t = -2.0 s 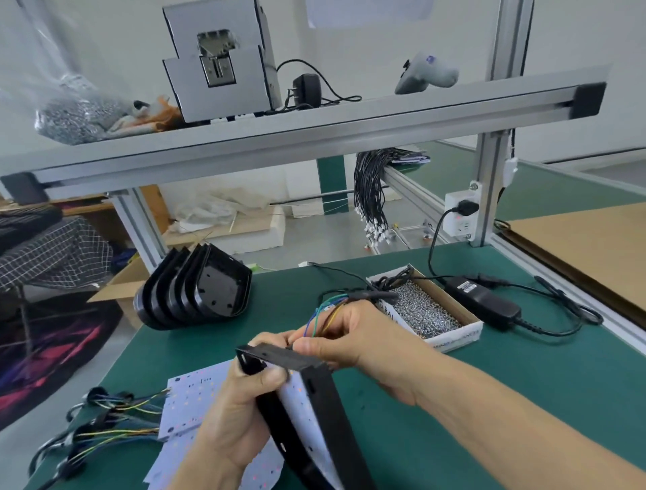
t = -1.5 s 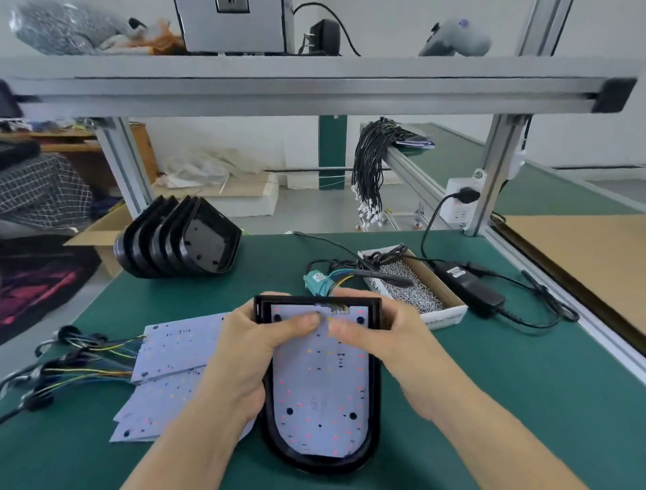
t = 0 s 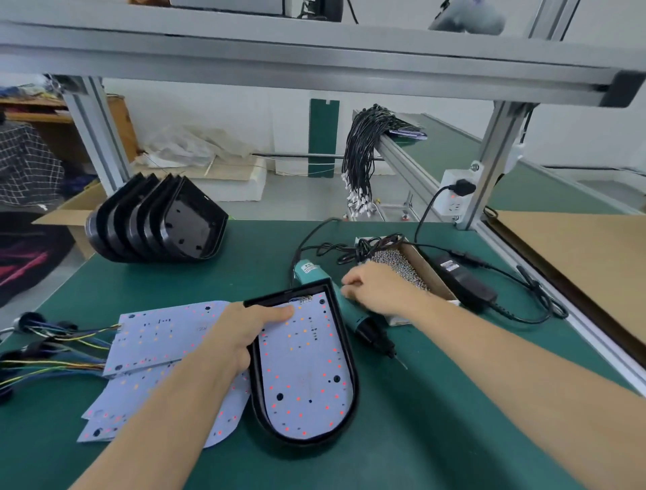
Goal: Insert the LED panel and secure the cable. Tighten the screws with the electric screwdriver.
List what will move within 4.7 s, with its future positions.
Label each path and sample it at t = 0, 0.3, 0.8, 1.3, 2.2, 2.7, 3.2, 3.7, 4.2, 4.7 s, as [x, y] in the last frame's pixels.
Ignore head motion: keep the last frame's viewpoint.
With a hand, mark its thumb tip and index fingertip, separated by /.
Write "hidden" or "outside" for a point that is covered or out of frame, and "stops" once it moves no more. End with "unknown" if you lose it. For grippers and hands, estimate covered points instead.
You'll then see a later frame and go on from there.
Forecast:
black housing with white LED panel and cable: [302, 364] [305, 355] [314, 355] [354, 363] stops
teal electric screwdriver: [341, 303] [345, 301] [482, 199] [580, 273] [557, 274] [535, 258] [589, 237] [579, 202] [578, 200] [571, 222]
small silver screw: hidden hidden hidden hidden hidden hidden [391, 267] [380, 297] [383, 299] [379, 294]
left hand: [297, 315]/[290, 306] [291, 308]/[282, 308] [305, 303]/[278, 292] [410, 282]/[410, 280] [394, 279]/[399, 278] [398, 264]/[404, 260] [384, 275]/[396, 266] [378, 309]/[392, 302] [382, 312]/[397, 304] [376, 306]/[389, 299]
right hand: [342, 289]/[349, 288] [347, 312]/[356, 312] [447, 217]/[459, 212] [537, 267]/[560, 256] [507, 268]/[527, 270] [476, 253]/[510, 255] [529, 219]/[558, 233] [517, 171]/[551, 192] [512, 174]/[547, 198] [497, 196]/[536, 211]

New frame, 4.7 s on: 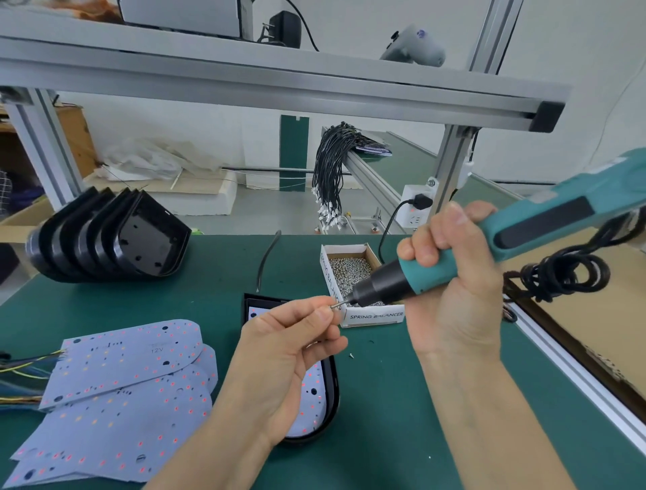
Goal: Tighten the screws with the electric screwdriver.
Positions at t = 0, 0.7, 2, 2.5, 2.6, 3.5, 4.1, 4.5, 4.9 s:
black housing with white LED panel and cable: [313, 382] [313, 382] [289, 368] [289, 369] [289, 369] [289, 367] [303, 371] stops
teal electric screwdriver: [497, 234] [481, 254] [398, 269] [391, 261] [385, 260] [377, 255] [494, 241] [511, 247] [515, 250]
small silver screw: [334, 306] [328, 305] [316, 328] [314, 328] [312, 328] [310, 329] hidden hidden hidden
left hand: [332, 318]/[344, 310] [325, 313]/[337, 302] [278, 355]/[263, 342] [277, 355]/[264, 344] [278, 354]/[265, 343] [278, 356]/[262, 342] [320, 271]/[318, 254] [360, 291]/[368, 296] [371, 288]/[379, 286]
right hand: [435, 211]/[467, 225] [434, 223]/[453, 241] [357, 255]/[373, 267] [349, 254]/[362, 263] [343, 254]/[357, 263] [346, 289]/[344, 273] [501, 210]/[470, 232] [494, 217]/[482, 237] [498, 219]/[485, 238]

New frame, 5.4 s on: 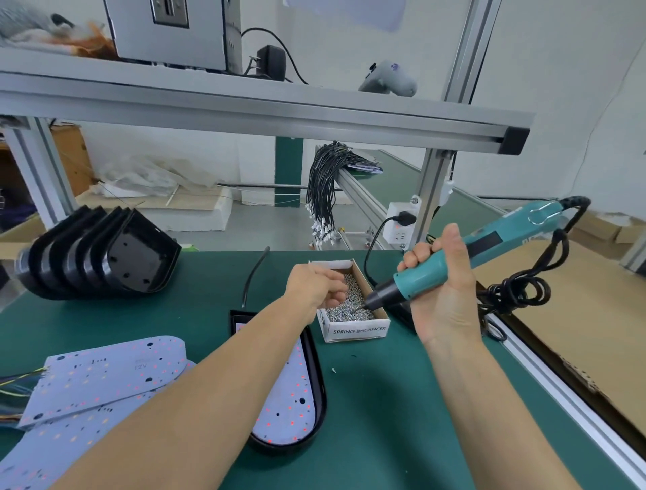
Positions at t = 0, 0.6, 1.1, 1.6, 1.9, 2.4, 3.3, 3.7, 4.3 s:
teal electric screwdriver: [464, 255] [455, 246] [411, 239] [403, 241] [407, 253] [405, 265] [403, 278] [441, 285] [461, 290]
small silver screw: hidden [312, 290] [273, 299] [272, 301] [273, 300] [274, 300] [283, 321] hidden hidden
left hand: [340, 289]/[342, 283] [307, 292]/[314, 291] [272, 308]/[278, 294] [267, 312]/[273, 297] [267, 308]/[272, 294] [277, 314]/[275, 290] [178, 338]/[187, 336] [309, 356]/[312, 354] [306, 345]/[301, 343]
right hand: [448, 225]/[436, 243] [476, 229]/[428, 233] [357, 223]/[382, 232] [352, 226]/[376, 235] [352, 233]/[378, 244] [359, 240]/[383, 254] [360, 255]/[384, 269] [393, 261]/[420, 275] [411, 263]/[438, 277]

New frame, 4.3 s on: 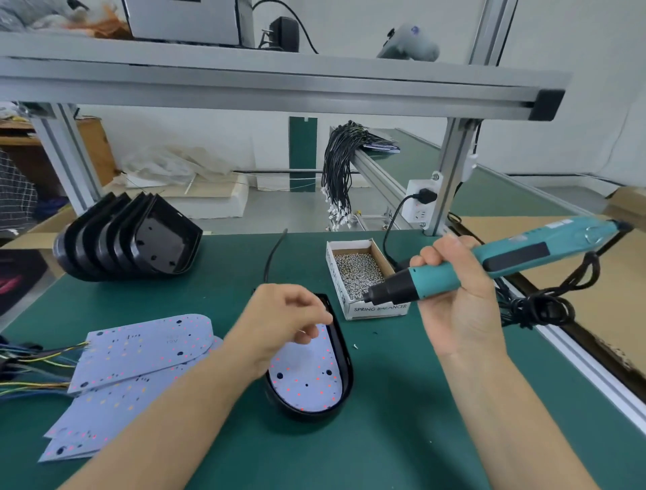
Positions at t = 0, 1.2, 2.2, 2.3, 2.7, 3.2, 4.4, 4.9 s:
teal electric screwdriver: [489, 262] [413, 232] [405, 256] [403, 258] [410, 255] [395, 258] [330, 233] [321, 234]
small silver screw: hidden [272, 292] [278, 301] [278, 299] [282, 290] [282, 300] [261, 314] [254, 318]
left hand: [328, 320]/[323, 319] [270, 292]/[273, 301] [275, 302]/[278, 305] [275, 299]/[279, 302] [279, 282]/[285, 291] [287, 314]/[264, 311] [285, 345]/[276, 334] [288, 345]/[278, 335]
right hand: [435, 237]/[464, 250] [356, 214]/[383, 228] [357, 233]/[381, 245] [358, 234]/[383, 246] [371, 227]/[393, 244] [355, 236]/[374, 254] [284, 239]/[305, 241] [281, 270]/[290, 247]

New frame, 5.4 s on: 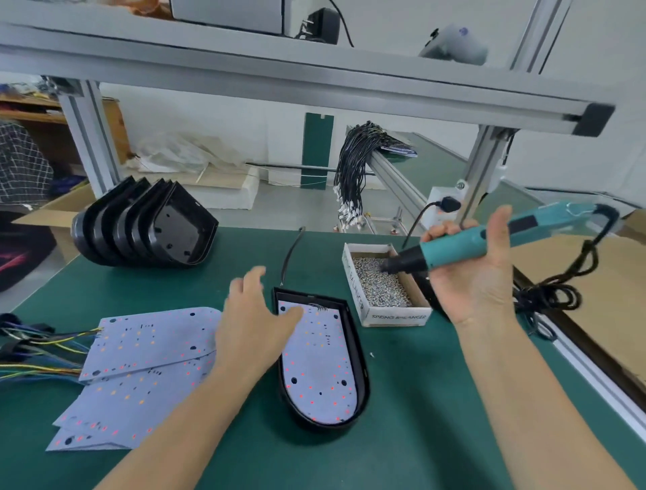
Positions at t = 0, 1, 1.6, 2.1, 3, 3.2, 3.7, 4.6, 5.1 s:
teal electric screwdriver: [489, 238] [563, 264] [469, 245] [461, 243] [455, 239] [452, 239] [455, 266] [457, 333] [441, 330]
small silver screw: hidden hidden [313, 292] [305, 293] [301, 292] [302, 294] [309, 296] [334, 387] [323, 393]
left hand: [300, 309]/[270, 274] [381, 273]/[385, 267] [301, 297]/[304, 289] [298, 307]/[308, 296] [301, 298]/[299, 302] [299, 292]/[299, 306] [306, 296]/[311, 303] [318, 369]/[291, 344] [307, 368]/[290, 344]
right hand: [500, 206]/[470, 226] [557, 225]/[533, 251] [478, 207]/[442, 229] [472, 203]/[436, 225] [484, 207]/[433, 221] [477, 206]/[432, 224] [402, 234]/[427, 246] [406, 317]/[433, 320] [387, 322]/[412, 323]

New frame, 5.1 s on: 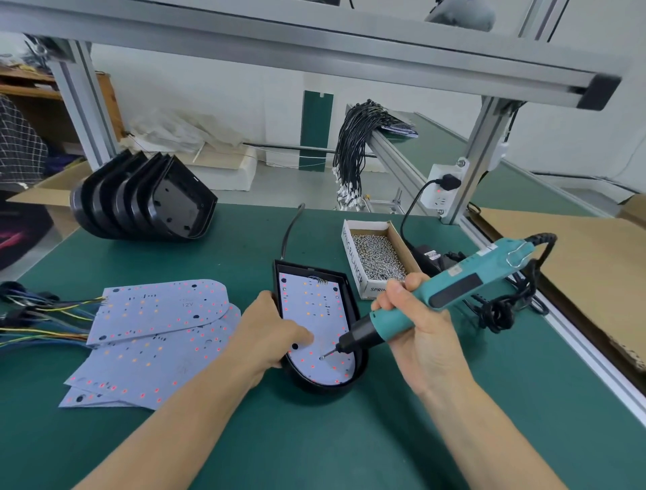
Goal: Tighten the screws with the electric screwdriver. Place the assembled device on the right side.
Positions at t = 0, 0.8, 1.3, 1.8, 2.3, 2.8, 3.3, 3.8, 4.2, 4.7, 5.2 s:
black housing with white LED panel and cable: [318, 325] [316, 325] [268, 272] [296, 253] [361, 279] [404, 279] [380, 224] [453, 255] [611, 301] outside outside
teal electric screwdriver: [438, 294] [411, 266] [431, 280] [348, 327] [377, 340] stops
left hand: [307, 337]/[290, 314] [310, 338]/[292, 314] [260, 292]/[247, 265] [281, 269]/[280, 236] [272, 185]/[350, 237] [310, 168]/[321, 157] [340, 241]/[383, 202] [431, 282]/[418, 221] [552, 310]/[593, 263] outside outside
right hand: [386, 290]/[410, 291] [359, 315]/[366, 281] [395, 262]/[408, 275] [327, 341]/[352, 317] [370, 269]/[359, 256] [414, 268]/[414, 261] [414, 180]/[394, 211] [473, 248]/[481, 220] [645, 314]/outside outside outside

